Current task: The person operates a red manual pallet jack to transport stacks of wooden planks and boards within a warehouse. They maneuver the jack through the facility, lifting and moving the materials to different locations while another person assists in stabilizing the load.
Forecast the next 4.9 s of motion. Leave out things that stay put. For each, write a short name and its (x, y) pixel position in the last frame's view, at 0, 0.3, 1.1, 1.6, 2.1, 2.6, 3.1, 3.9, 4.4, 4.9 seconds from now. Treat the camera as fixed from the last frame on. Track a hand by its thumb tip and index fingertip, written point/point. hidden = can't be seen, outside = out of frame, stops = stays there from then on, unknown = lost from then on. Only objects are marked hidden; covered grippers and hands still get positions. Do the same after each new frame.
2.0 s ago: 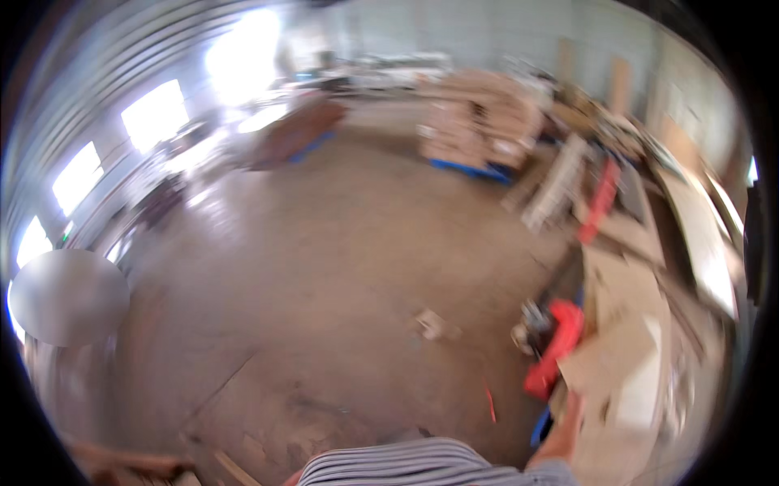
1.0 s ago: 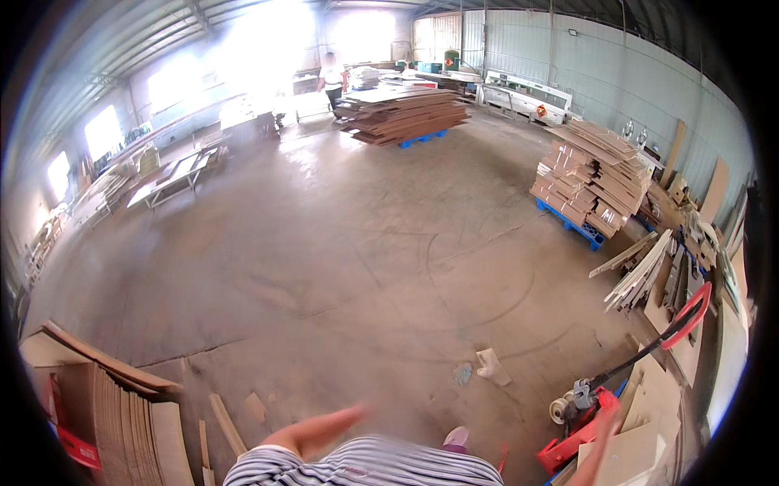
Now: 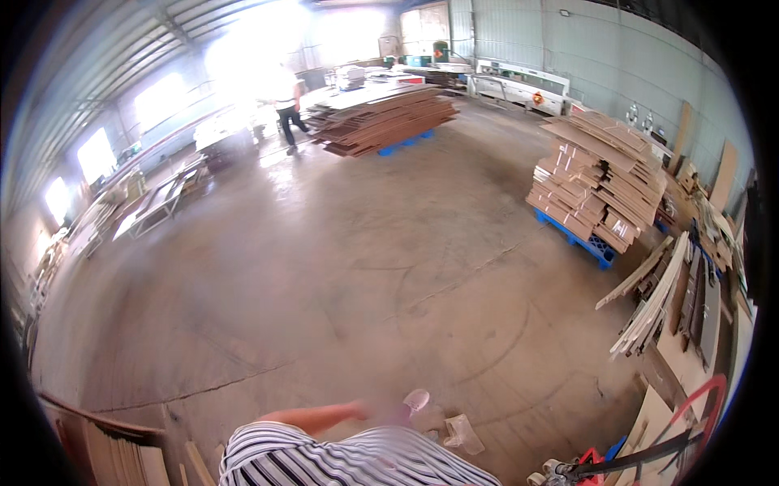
red manual pallet jack: (596, 469) (582, 452) (564, 481) (571, 480) (561, 482) (549, 475) (520, 468) (462, 433) (405, 404) (361, 375)
blue pallet stacked with thin tan boards: (651, 443) (651, 443) (651, 443) (651, 443) (651, 443) outside outside (494, 454) (410, 415) (351, 363)
small rectangular tan board: outside outside outside outside outside outside outside (486, 464) (405, 426) (342, 375)
left hand: (377, 412)/(380, 407) (458, 369)/(474, 359) (477, 395)/(480, 397) (475, 400)/(486, 403) (536, 415)/(540, 406) (492, 427)/(496, 426) (447, 423)/(452, 423) (372, 356)/(376, 353) (327, 324)/(330, 321) (294, 297)/(297, 293)
right hand: (532, 449)/(554, 432) (552, 435)/(575, 428) (436, 438)/(443, 446) (441, 445)/(446, 453) (494, 463)/(494, 471) (453, 485)/outside (410, 482)/outside (328, 389)/(326, 399) (289, 355)/(287, 363) (263, 326)/(260, 332)

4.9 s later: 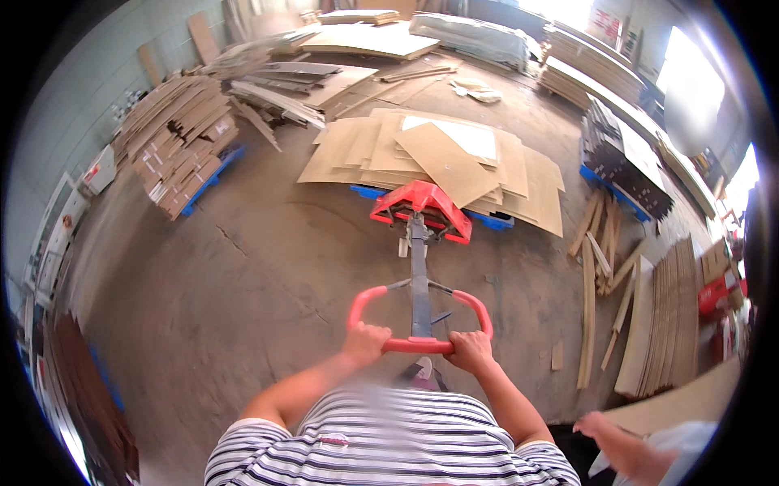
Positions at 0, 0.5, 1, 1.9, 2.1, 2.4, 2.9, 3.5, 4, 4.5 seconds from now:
red manual pallet jack: (417, 231) (420, 283) (426, 334) (373, 419) (358, 440) (354, 470) outside outside hidden hidden
blue pallet stacked with thin tan boards: (432, 168) (459, 228) (485, 298) (379, 411) (386, 447) outside outside outside hidden hidden
small rectangular tan board: (446, 163) (455, 206) (465, 247) (418, 324) (408, 353) (404, 397) (361, 461) outside outside hidden
left hand: (386, 343)/(381, 340) (351, 386)/(346, 385) (364, 430)/(358, 431) (290, 450)/(285, 448) (277, 459)/(270, 456) (264, 483)/(263, 475) outside outside unknown
right hand: (447, 351)/(456, 347) (413, 402)/(420, 390) (635, 305)/(647, 291) (345, 477)/(355, 479) outside outside outside outside unknown

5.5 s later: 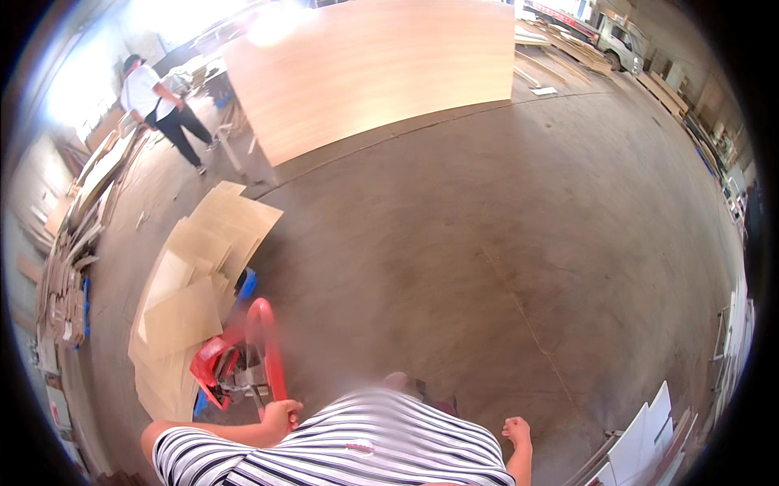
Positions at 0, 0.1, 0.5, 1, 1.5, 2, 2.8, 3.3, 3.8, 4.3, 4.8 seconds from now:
red manual pallet jack: (240, 371) (249, 347) (333, 272) (430, 161) (473, 128) (509, 93) (537, 50) (579, 81) (604, 109) (600, 100) (603, 92)
blue pallet stacked with thin tan boards: (189, 298) (203, 270) (285, 202) (386, 113) (437, 88) (478, 58) (515, 25) (577, 65) (614, 110) (607, 97) (607, 86)
small rectangular tan board: (183, 318) (194, 292) (272, 238) (387, 128) (446, 99) (487, 64) (523, 27) (565, 59) (604, 96) (598, 86) (603, 81)
left hand: (300, 406)/(296, 411) (311, 385)/(306, 393) (383, 295)/(378, 296) (465, 180)/(463, 179) (500, 150)/(501, 149) (537, 120)/(540, 119) (560, 71)/(562, 70) (596, 93)/(595, 96) (611, 102)/(609, 104) (605, 88)/(605, 95) (619, 100)/(620, 108)
right hand: (508, 421)/(507, 424) (515, 421)/(513, 424) (570, 350)/(569, 355) (588, 228)/(588, 234) (617, 226)/(617, 232) (605, 132)/(606, 136) (582, 106)/(584, 110) (578, 69)/(574, 69) (589, 89)/(585, 89) (587, 86)/(582, 86) (607, 93)/(602, 94)

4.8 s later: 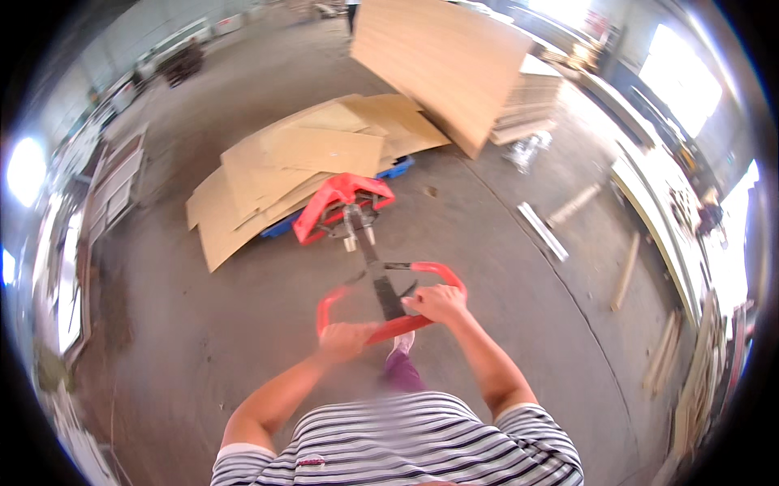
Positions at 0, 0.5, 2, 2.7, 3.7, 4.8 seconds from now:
red manual pallet jack: (354, 221) (413, 330) outside hidden hidden hidden
blue pallet stacked with thin tan boards: (310, 160) (375, 270) hidden hidden hidden hidden
small rectangular tan board: (323, 152) (393, 258) hidden hidden hidden hidden
left hand: (377, 334)/(368, 346) (425, 407)/(411, 406) unknown
right hand: (409, 303)/(423, 308) (466, 367)/(472, 369) outside unknown

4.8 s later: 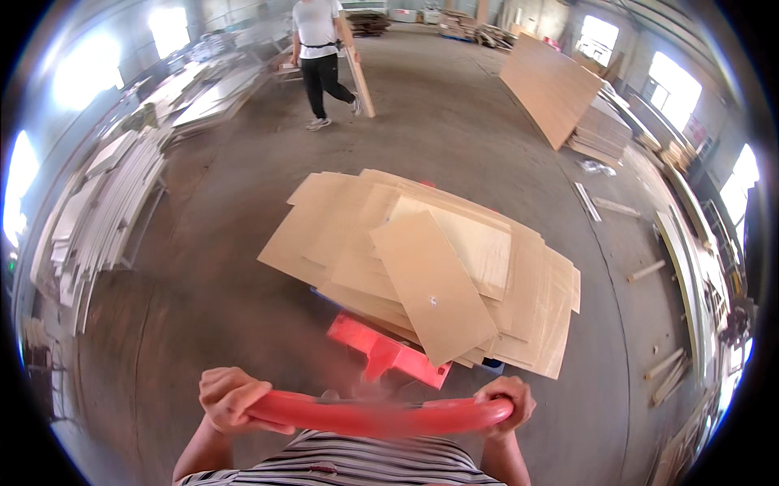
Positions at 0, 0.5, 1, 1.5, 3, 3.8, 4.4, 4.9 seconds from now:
red manual pallet jack: (380, 371) (379, 374) (350, 323) (349, 239) (401, 108) (434, 93) (451, 81) (465, 77)
blue pallet stacked with thin tan boards: (420, 267) (410, 275) (405, 254) (439, 204) (477, 122) (500, 115) (497, 89) (502, 81)
small rectangular tan board: (432, 287) (422, 284) (409, 277) (416, 203) (459, 113) (489, 109) (490, 89) (498, 81)
left hand: (301, 425)/(265, 387) (340, 397)/(313, 370) (298, 276)/(277, 251) (295, 158)/(287, 140) (364, 55)/(362, 54) (409, 42)/(406, 49) (451, 45)/(452, 54) (478, 48)/(480, 58)
right hand: (480, 393)/(496, 387) (490, 286)/(498, 285) (440, 206)/(447, 199) (425, 141)/(434, 142) (439, 82)/(446, 82) (459, 79)/(465, 79) (469, 84)/(476, 82) (482, 85)/(487, 86)

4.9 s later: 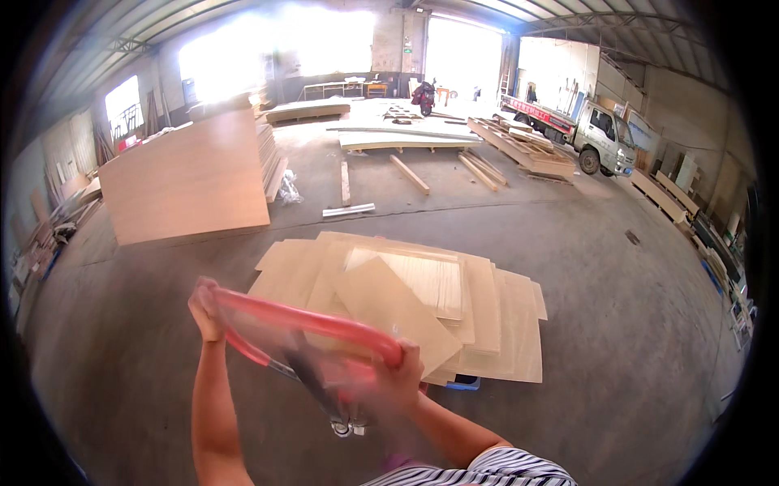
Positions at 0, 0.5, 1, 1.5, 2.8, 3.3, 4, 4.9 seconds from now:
red manual pallet jack: (329, 389) (349, 305) (374, 250) (404, 212) (448, 162) (457, 155) (458, 152) (455, 158)
blue pallet stacked with thin tan boards: (404, 306) (409, 241) (388, 201) (403, 177) (437, 143) (451, 137) (451, 132) (444, 137)
small rectangular tan board: (396, 313) (403, 245) (393, 201) (415, 179) (443, 144) (455, 138) (456, 132) (451, 136)
left hand: (201, 286)/(216, 296) (271, 218)/(275, 230) (342, 181)/(343, 189) (384, 156)/(384, 160) (427, 124)/(425, 129) (429, 118)/(427, 123) (429, 159)/(429, 162) (439, 174)/(438, 178)
right hand: (373, 354)/(392, 345) (388, 290)/(402, 283) (440, 235)/(447, 233) (465, 199)/(470, 198) (482, 150)/(485, 150) (477, 139)/(480, 137) (485, 172)/(480, 170) (477, 191)/(477, 191)

